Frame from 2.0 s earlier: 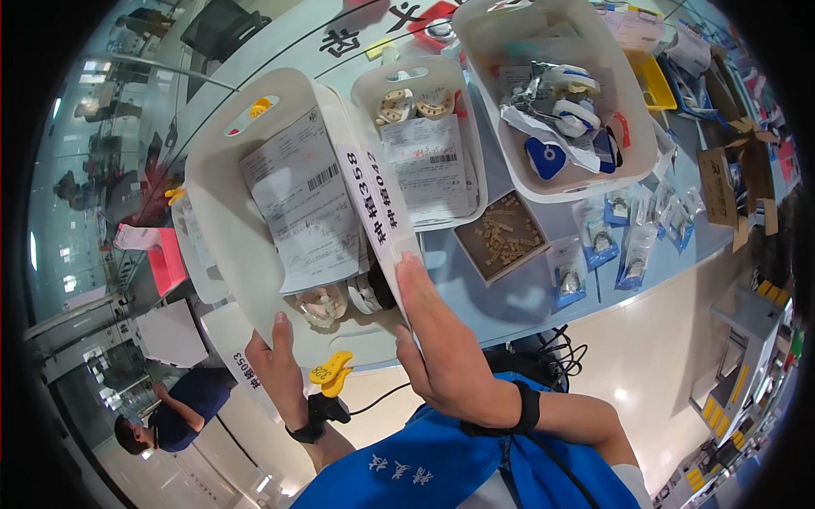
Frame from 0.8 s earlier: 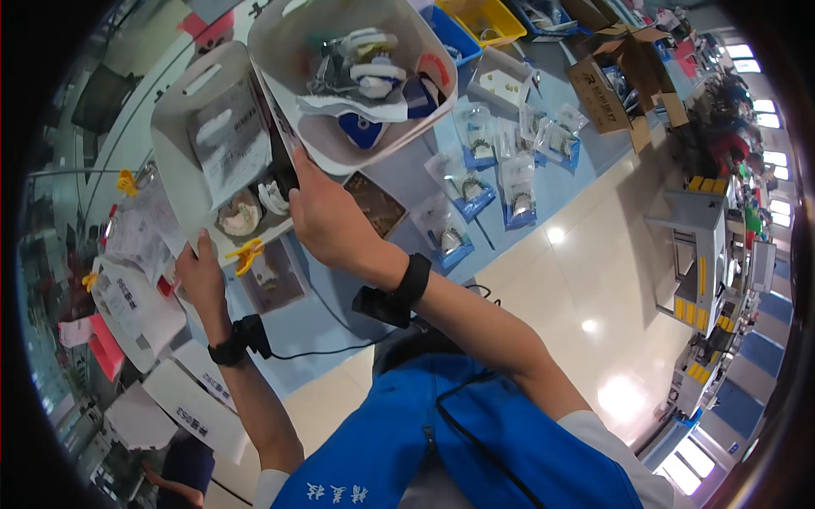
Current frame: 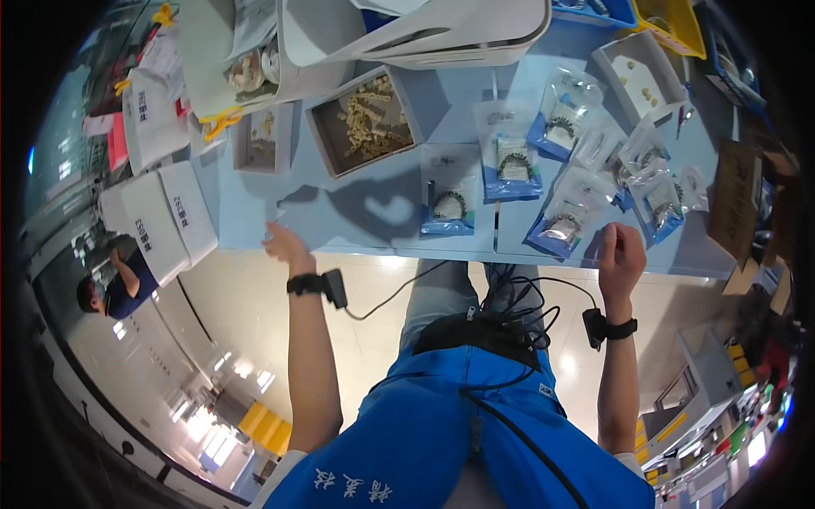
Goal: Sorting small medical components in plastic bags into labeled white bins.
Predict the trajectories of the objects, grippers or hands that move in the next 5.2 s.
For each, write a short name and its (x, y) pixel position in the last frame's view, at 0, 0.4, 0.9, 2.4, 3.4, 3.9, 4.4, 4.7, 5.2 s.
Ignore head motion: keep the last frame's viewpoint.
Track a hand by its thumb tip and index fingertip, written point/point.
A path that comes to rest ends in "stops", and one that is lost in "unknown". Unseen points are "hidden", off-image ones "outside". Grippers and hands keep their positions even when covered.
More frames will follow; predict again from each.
white bin labeled 358 with yellow clip: (236, 57) (236, 57) (236, 57) (236, 57) (246, 6) (145, 129) (157, 148) (160, 152) (167, 161)
clear and blue component bag: (564, 115) (564, 115) (564, 115) (564, 103) (445, 170) (352, 173) (288, 144) (257, 32) (316, 42)
left hand: (278, 218)/(277, 232) (295, 211)/(282, 224) (284, 214)/(282, 237) (320, 224)/(298, 233) (208, 54)/(214, 69) (126, 198)/(141, 202) (145, 212)/(158, 218) (150, 211)/(163, 222) (164, 216)/(173, 233)
right hand: (622, 231)/(621, 230) (619, 225)/(620, 237) (614, 228)/(616, 241) (563, 109)/(583, 90) (488, 203)/(501, 196) (391, 185)/(404, 171) (311, 148)/(325, 129) (276, 63)/(306, 40) (358, 51)/(374, 48)

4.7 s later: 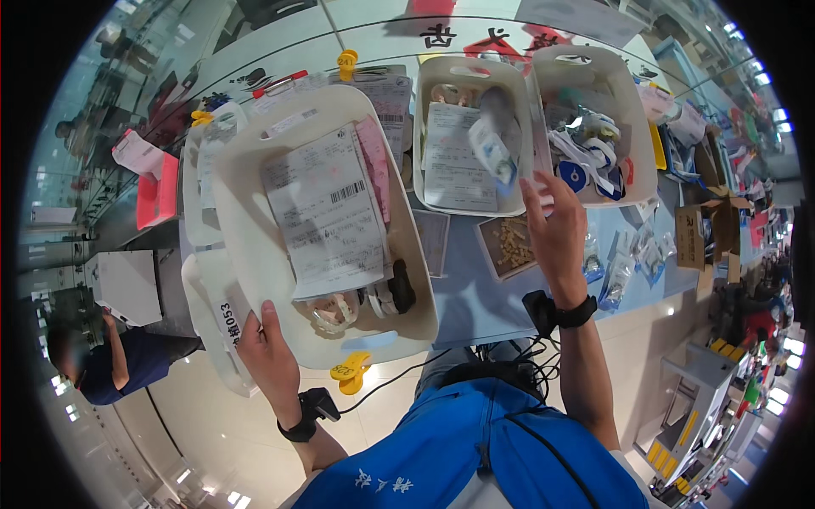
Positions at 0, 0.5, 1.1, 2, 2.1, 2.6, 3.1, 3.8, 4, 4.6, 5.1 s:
white bin labeled 358 with yellow clip: (326, 227) (327, 243) (327, 242) (347, 235) (359, 221) (386, 173) (479, 125) (488, 137) stops
white bin labeled 042 with pink dental model: (472, 135) (479, 134) (474, 129) (596, 179) (625, 213) (613, 295) (581, 327) (552, 342) (478, 365) (417, 335) (451, 332)
clear and blue component bag: (493, 150) (475, 167) (483, 160) (553, 259) (561, 272) (596, 338) (578, 364) (524, 347) (469, 348) (408, 318) (444, 308)
left hand: (268, 304)/(279, 322) (278, 315)/(286, 339) (287, 308)/(291, 333) (299, 291)/(301, 318) (307, 275)/(306, 302) (318, 226)/(317, 250) (405, 143)/(395, 167) (373, 375)/(381, 356) (396, 402)/(394, 385) (383, 371)/(382, 359) (405, 370)/(391, 379)
right hand: (533, 189)/(544, 179) (532, 188)/(527, 185) (540, 164)/(542, 159) (680, 272)/(668, 273) (693, 318)/(681, 319) (667, 374)/(660, 363) (640, 398)/(636, 380) (559, 355)/(554, 331) (508, 343)/(500, 327) (626, 296)/(627, 291) (620, 284)/(622, 278)

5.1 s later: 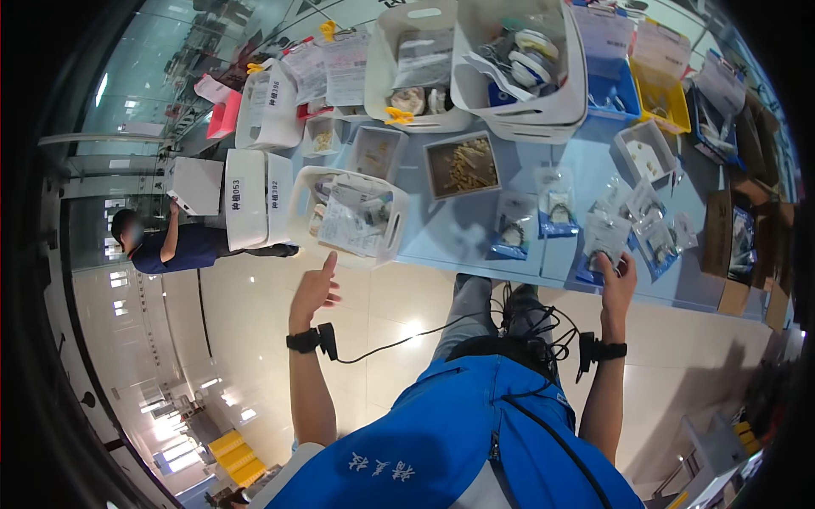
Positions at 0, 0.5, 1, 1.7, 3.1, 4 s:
white bin labeled 358 with yellow clip: (418, 66) (413, 71) (427, 75) (412, 55) (282, 82) (255, 147)
clear and blue component bag: (601, 248) (494, 224) (451, 212) (438, 207) (435, 162) (396, 105)
left hand: (331, 253)/(334, 269) (377, 92)/(369, 96) (392, 92)/(378, 97) (371, 84)/(365, 88) (252, 135)/(250, 159) (236, 212)/(240, 237)
right hand: (605, 255)/(615, 252) (500, 245)/(515, 220) (452, 235)/(472, 214) (441, 227)/(454, 211) (443, 181)/(452, 173) (406, 114)/(412, 119)

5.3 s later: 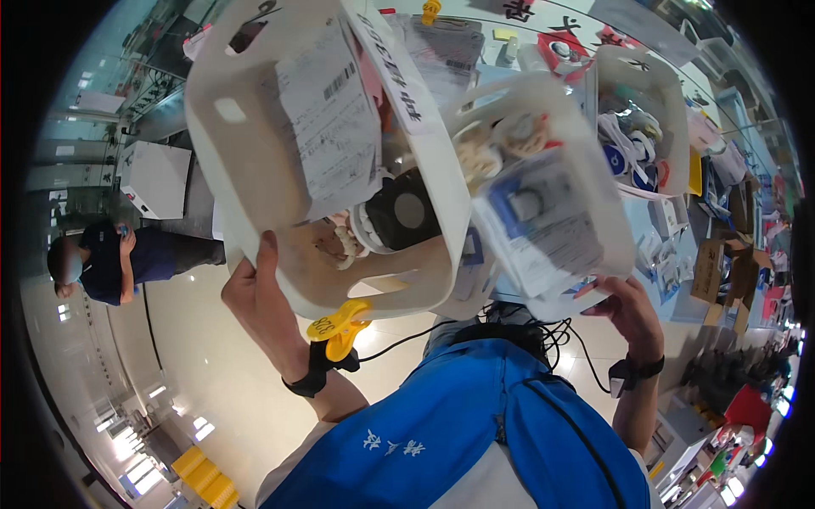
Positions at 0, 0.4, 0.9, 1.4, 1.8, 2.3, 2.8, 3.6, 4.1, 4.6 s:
white bin labeled 358 with yellow clip: (329, 153) (402, 149) (498, 144) (499, 132) (531, 115) (550, 95) (532, 99) (546, 109) stops
white bin with two beige dental models: (541, 197) (487, 255) (431, 309) (396, 240) (419, 235) stops
clear and blue component bag: (532, 204) hidden hidden hidden hidden (437, 233) stops
clear and blue component bag: (670, 275) (670, 275) (670, 275) (670, 275) (670, 275) (670, 275) (670, 275) (665, 282) (660, 298) (651, 290)
left hand: (268, 232)/(284, 271) (318, 226)/(327, 245) (399, 199)/(382, 237) (422, 181)/(412, 199) (463, 147)/(446, 165) (483, 158)/(474, 145) (502, 296)/(508, 283) (648, 272)/(630, 270) (630, 246)/(621, 251) (657, 255)/(648, 241)
right hand: (606, 277)/(590, 271) (519, 270)/(504, 276) (504, 280)/(494, 262) (511, 246)/(507, 230) (618, 230)/(583, 216) (564, 172)/(547, 170) (558, 154)/(547, 155) (665, 287)/(675, 280) (662, 308)/(663, 304) (669, 297)/(672, 300)

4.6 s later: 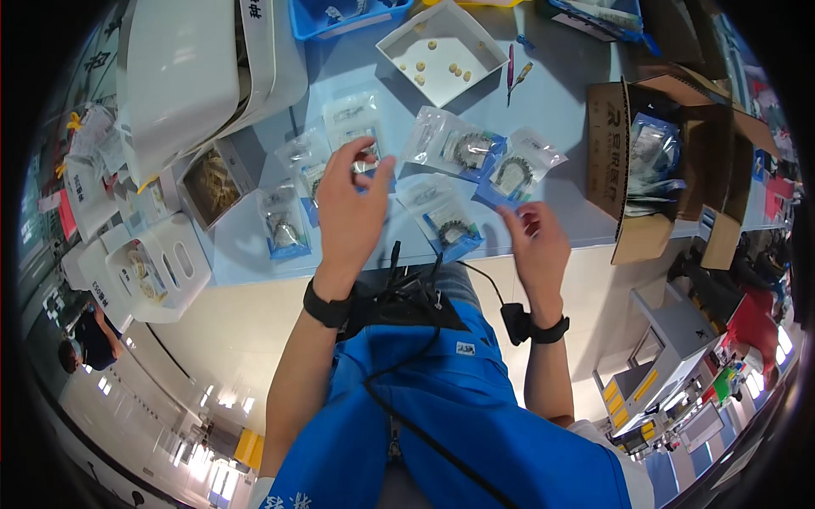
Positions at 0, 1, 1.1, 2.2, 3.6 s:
white bin labeled 358 with yellow clip: (138, 127) (138, 127) (138, 127) (145, 112) (150, 280)
white bin with two beige dental models: (158, 267) (158, 267) (158, 267) (166, 265) (162, 287)
clear and blue component bag: (357, 137) (230, 244) (218, 247) (161, 99) (145, 288)
left hand: (393, 163)/(374, 142) (238, 262)/(248, 247) (239, 271)/(249, 258) (179, 297)/(188, 289) (144, 300)/(148, 279)
right hand: (503, 213)/(523, 213) (273, 248)/(274, 230) (253, 249)/(257, 234) (207, 127)/(207, 128) (177, 225)/(193, 227)

